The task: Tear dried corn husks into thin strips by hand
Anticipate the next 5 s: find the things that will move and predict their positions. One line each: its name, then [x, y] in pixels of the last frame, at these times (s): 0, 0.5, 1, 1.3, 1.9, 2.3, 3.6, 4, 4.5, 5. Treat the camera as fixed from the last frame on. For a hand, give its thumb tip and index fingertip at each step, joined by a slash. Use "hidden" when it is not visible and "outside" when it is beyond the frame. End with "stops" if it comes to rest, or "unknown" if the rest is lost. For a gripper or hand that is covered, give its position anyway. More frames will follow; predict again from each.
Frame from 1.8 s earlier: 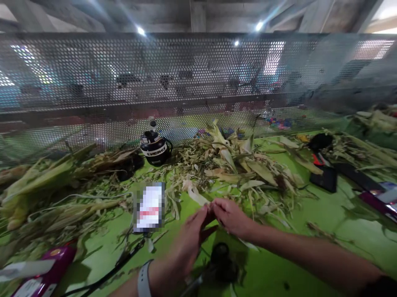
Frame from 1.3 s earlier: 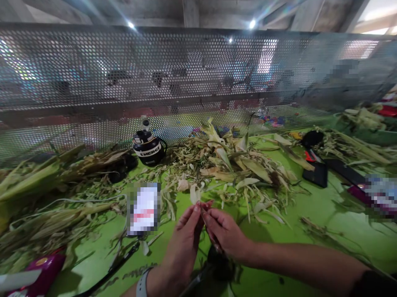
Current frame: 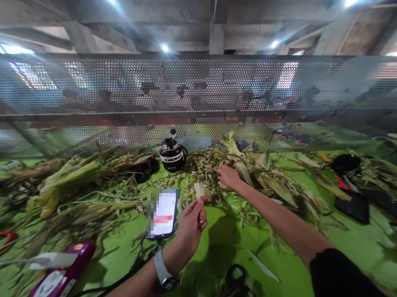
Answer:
pale corn husk piece: [201, 191] [200, 192] [205, 194] [207, 200] [214, 204] [217, 208] [230, 222] [284, 256] [213, 200] [223, 211]
thin corn husk strip: [217, 171] [235, 163] [215, 210] [224, 198] [219, 220] [221, 223] hidden hidden hidden hidden
left hand: [206, 200]/[206, 202] [204, 197]/[204, 198] [209, 199]/[208, 201] [217, 209]/[216, 214] [222, 215]/[219, 225] [219, 219]/[214, 232] [221, 231]/[220, 237] [250, 220]/[249, 227] [209, 204]/[205, 208] [211, 219]/[212, 229]
right hand: [218, 179]/[217, 178] [230, 152]/[232, 157] [220, 199]/[223, 202] [225, 196]/[230, 198] [218, 208]/[221, 227] [217, 205]/[227, 217] [237, 216]/[240, 219] [232, 218]/[231, 221] [213, 220]/[218, 225] [229, 231]/[229, 239]

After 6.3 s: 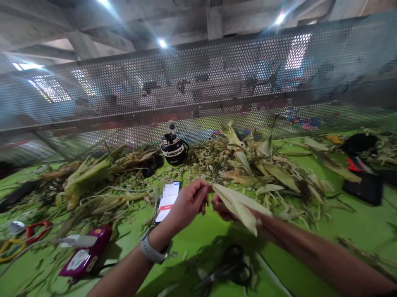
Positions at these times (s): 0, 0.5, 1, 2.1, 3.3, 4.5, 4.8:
pale corn husk piece: [239, 206] [212, 195] [216, 193] [224, 194] [218, 217] [221, 220] [208, 222]
left hand: [210, 191]/[210, 199] [209, 192]/[206, 198] [206, 194]/[209, 198] [207, 196]/[210, 195] [216, 208]/[217, 210] [219, 209]/[215, 212] [216, 207]/[214, 206]

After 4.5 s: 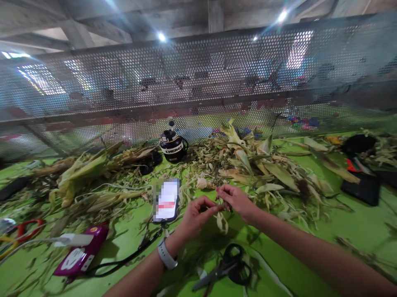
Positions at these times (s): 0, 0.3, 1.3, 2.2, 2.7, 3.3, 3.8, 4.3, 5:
pale corn husk piece: [221, 219] [208, 221] [229, 238] [218, 220] [219, 216] [218, 215] [217, 214] [218, 197] [217, 214]
left hand: [219, 209]/[215, 211] [216, 207]/[214, 205] [223, 222]/[222, 228] [218, 213]/[213, 209] [212, 212]/[217, 211] [212, 210]/[214, 212] [214, 209]/[215, 209] [209, 196]/[207, 204] [208, 196]/[204, 207]
right hand: [216, 189]/[219, 197] [213, 194]/[221, 199] [216, 204]/[217, 202] [224, 218]/[220, 215] [222, 206]/[214, 205] [220, 206]/[218, 207] [219, 203]/[217, 206] [229, 187]/[233, 194] [218, 192]/[224, 200]

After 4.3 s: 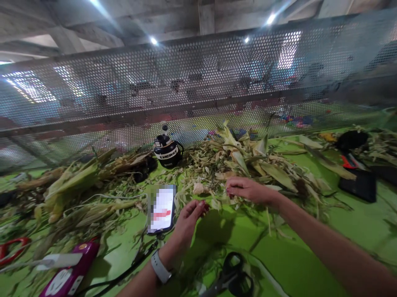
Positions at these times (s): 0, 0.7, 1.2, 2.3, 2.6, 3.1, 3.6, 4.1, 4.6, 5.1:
pale corn husk piece: [215, 203] [214, 222] [210, 233] [214, 224] [213, 227] [218, 237] [215, 225] [215, 219] [219, 210] [217, 210]
left hand: [205, 203]/[205, 211] [204, 203]/[201, 215] [212, 213]/[207, 228] [211, 213]/[208, 210] [213, 215]/[209, 214] [218, 225]/[216, 235] [211, 217]/[210, 222] [209, 215]/[212, 215] [207, 208]/[211, 206] [208, 206]/[209, 205]
right hand: [226, 192]/[230, 199] [215, 198]/[221, 206] [209, 202]/[214, 208] [211, 199]/[217, 206] [211, 202]/[217, 207] [208, 208]/[216, 213] [218, 231]/[220, 231] [217, 230]/[219, 230] [217, 207]/[223, 210] [216, 204]/[222, 208]

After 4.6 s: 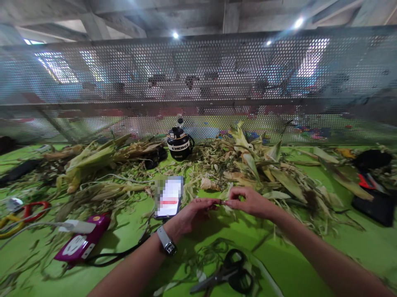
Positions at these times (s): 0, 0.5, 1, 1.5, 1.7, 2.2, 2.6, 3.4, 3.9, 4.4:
pale corn husk piece: [226, 207] [223, 206] [224, 203] [225, 208] [225, 207] [226, 213] [228, 215] [217, 210] [215, 198] [215, 198]
left hand: [214, 203]/[217, 202] [215, 201]/[216, 201] [217, 204]/[216, 204] [222, 209]/[221, 204] [218, 210]/[219, 208] [215, 215]/[223, 218] [211, 224]/[223, 223] [223, 215]/[222, 210] [216, 203]/[214, 196] [216, 204]/[213, 195]
right hand: [225, 204]/[230, 207] [223, 201]/[228, 205] [227, 201]/[231, 208] [228, 193]/[230, 201] [230, 191]/[240, 202] [225, 189]/[228, 193] [222, 193]/[227, 197] [219, 215]/[218, 219] [242, 186]/[245, 192] [229, 290]/[227, 274]

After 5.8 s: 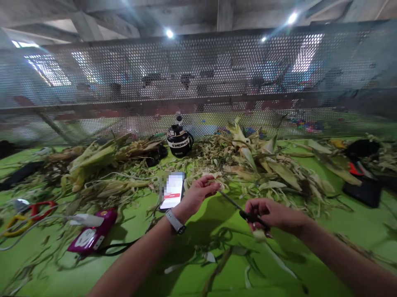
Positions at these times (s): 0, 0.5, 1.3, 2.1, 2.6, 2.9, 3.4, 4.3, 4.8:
black-handled scissors: [243, 213] [240, 204] [238, 205] [239, 207] [239, 207] [241, 208] [241, 205] [242, 206] [244, 202]
left hand: [219, 186]/[215, 179] [226, 189]/[218, 176] [227, 192]/[218, 178] [226, 193]/[218, 177] [227, 193]/[219, 178] [225, 188]/[212, 175] stops
right hand: [251, 226]/[248, 220] [241, 204]/[246, 217] [235, 208]/[243, 215] [237, 209]/[243, 218] [235, 210]/[245, 218] [239, 213]/[246, 220] [240, 206]/[247, 217] [239, 207]/[246, 217] [241, 204]/[249, 213]

